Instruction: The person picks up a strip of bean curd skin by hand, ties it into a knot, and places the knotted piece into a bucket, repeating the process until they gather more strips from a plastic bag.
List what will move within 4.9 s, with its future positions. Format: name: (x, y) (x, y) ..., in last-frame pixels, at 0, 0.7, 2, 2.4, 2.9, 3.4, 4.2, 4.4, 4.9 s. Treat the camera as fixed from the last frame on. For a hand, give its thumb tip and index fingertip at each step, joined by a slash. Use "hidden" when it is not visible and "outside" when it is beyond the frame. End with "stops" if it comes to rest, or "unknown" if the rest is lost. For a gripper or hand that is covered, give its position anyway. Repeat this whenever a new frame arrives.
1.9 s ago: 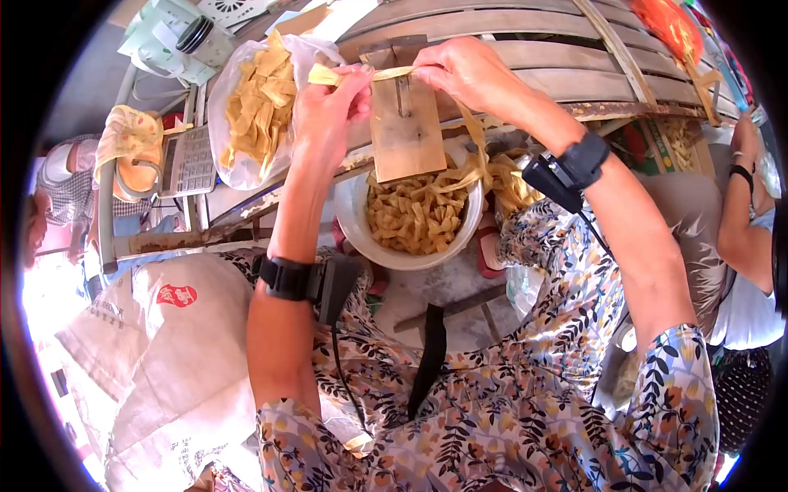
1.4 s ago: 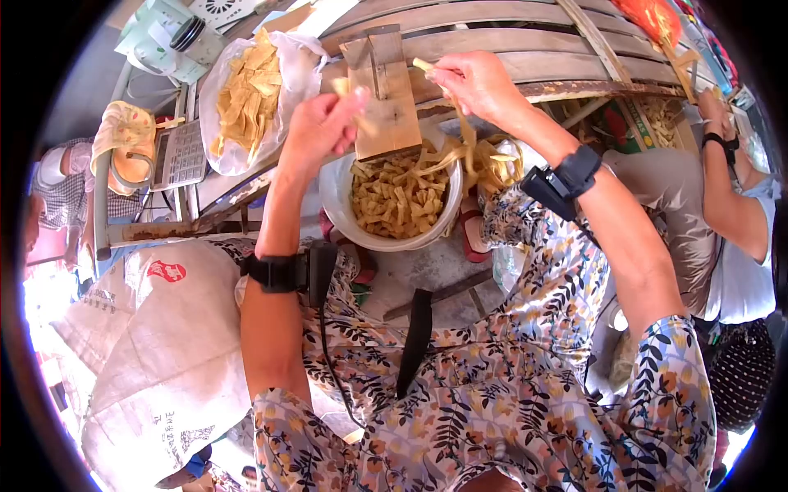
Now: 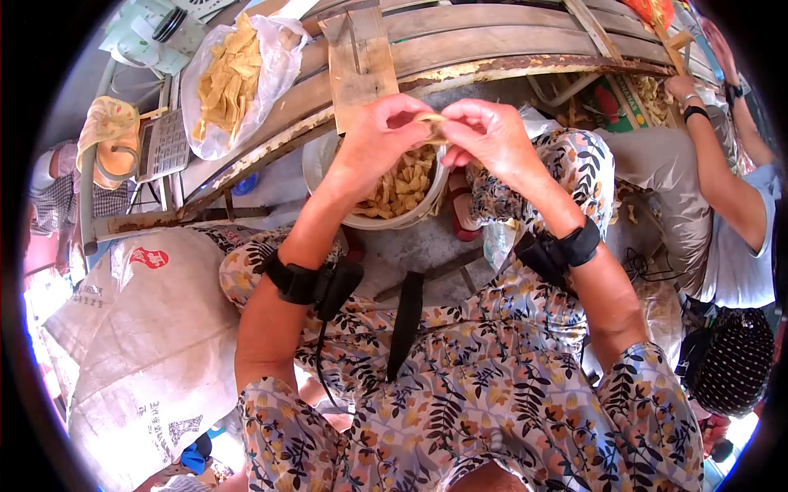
long bean curd skin strip: (435, 123) (436, 115) (427, 80) (435, 99) (463, 94) (470, 74) (479, 17) (448, 68) (462, 126)
left hand: (423, 128)/(430, 118) (382, 86)/(367, 115) (331, 45)/(328, 45) (382, 100)/(360, 131) (448, 90)/(451, 99) (472, 94)/(497, 97) (434, 38)/(463, 71) (413, 50)/(450, 66) (434, 124)/(458, 102)
right hand: (443, 122)/(436, 128) (450, 129)/(446, 129) (372, 36)/(380, 38) (425, 32)/(424, 48) (471, 56)/(456, 35) (475, 19)/(436, 27) outside (434, 76)/(448, 90) (461, 106)/(465, 131)

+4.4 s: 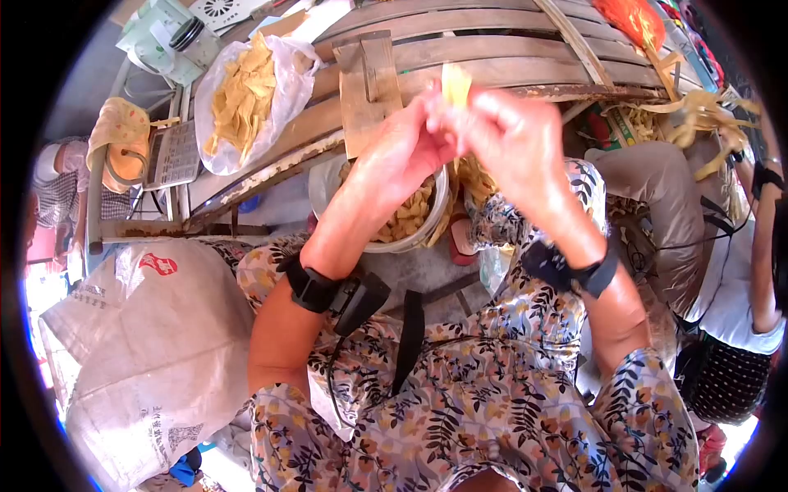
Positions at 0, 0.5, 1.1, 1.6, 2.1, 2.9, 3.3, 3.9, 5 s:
long bean curd skin strip: (457, 105) (466, 156) (446, 151) (442, 155) (468, 153) (433, 111) (447, 114) (452, 69) (430, 153)
bean curd skin knot: hidden hidden hidden hidden hidden (305, 70) (321, 85) hidden hidden
left hand: (424, 85)/(457, 101) (440, 154)/(462, 134) (435, 149)/(439, 137) (447, 162)/(432, 156) (412, 116)/(409, 147) (343, 66)/(342, 68) (337, 81)/(337, 85) (395, 68)/(471, 93) (417, 148)/(429, 138)
right hand: (447, 114)/(457, 126) (465, 138)/(467, 161) (450, 158)/(447, 155) (454, 141)/(441, 141) (487, 168)/(482, 171) (397, 74)/(398, 77) (423, 77)/(431, 81) (457, 77)/(455, 73) (437, 160)/(433, 157)

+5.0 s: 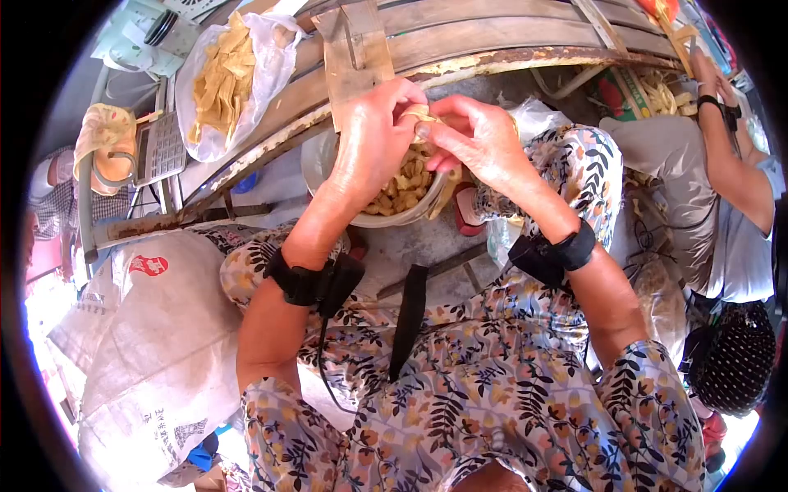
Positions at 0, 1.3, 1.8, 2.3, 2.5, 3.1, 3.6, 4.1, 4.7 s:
long bean curd skin strip: (421, 119) (433, 106) (451, 119) (420, 89) (453, 75) (469, 73) (455, 113) (446, 143) (435, 123)
bean curd skin knot: hidden hidden (376, 97) (330, 62) (293, 31) (387, 130) hidden hidden hidden
left hand: (407, 114)/(420, 103) (412, 84)/(403, 112) (424, 105)/(434, 112) (361, 67)/(362, 67) (321, 29)/(322, 27) (380, 86)/(364, 111) (463, 127)/(480, 140) (426, 131)/(446, 110) (425, 127)/(435, 110)
right hand: (428, 127)/(426, 124) (429, 114)/(428, 120) (452, 126)/(442, 141) (436, 91)/(432, 101) (384, 27)/(387, 31) (421, 22)/(423, 36) (459, 117)/(446, 132) (458, 126)/(444, 149) (449, 125)/(438, 119)

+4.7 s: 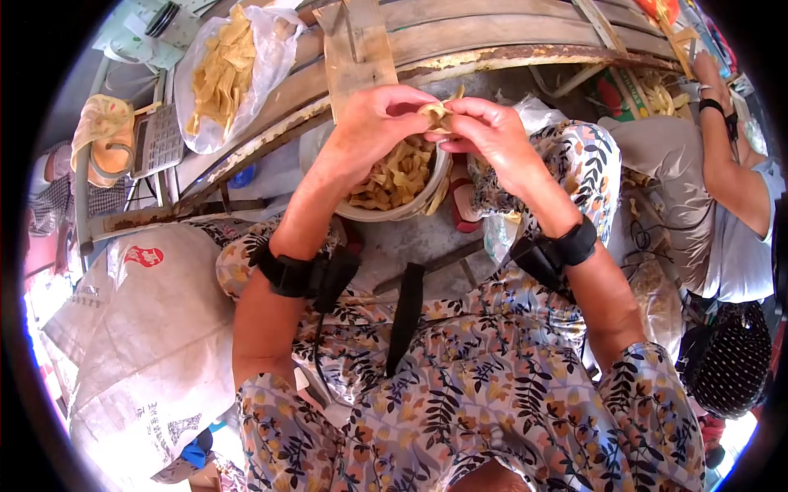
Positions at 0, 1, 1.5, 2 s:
long bean curd skin strip: (436, 117) (448, 116) (422, 122) (399, 109)
left hand: (426, 120)/(436, 103) (384, 68)/(377, 99) (395, 89)/(393, 99) (382, 69)/(415, 79)
right hand: (449, 118)/(438, 113) (470, 133)/(457, 142) (445, 126)/(437, 145) (414, 112)/(417, 136)

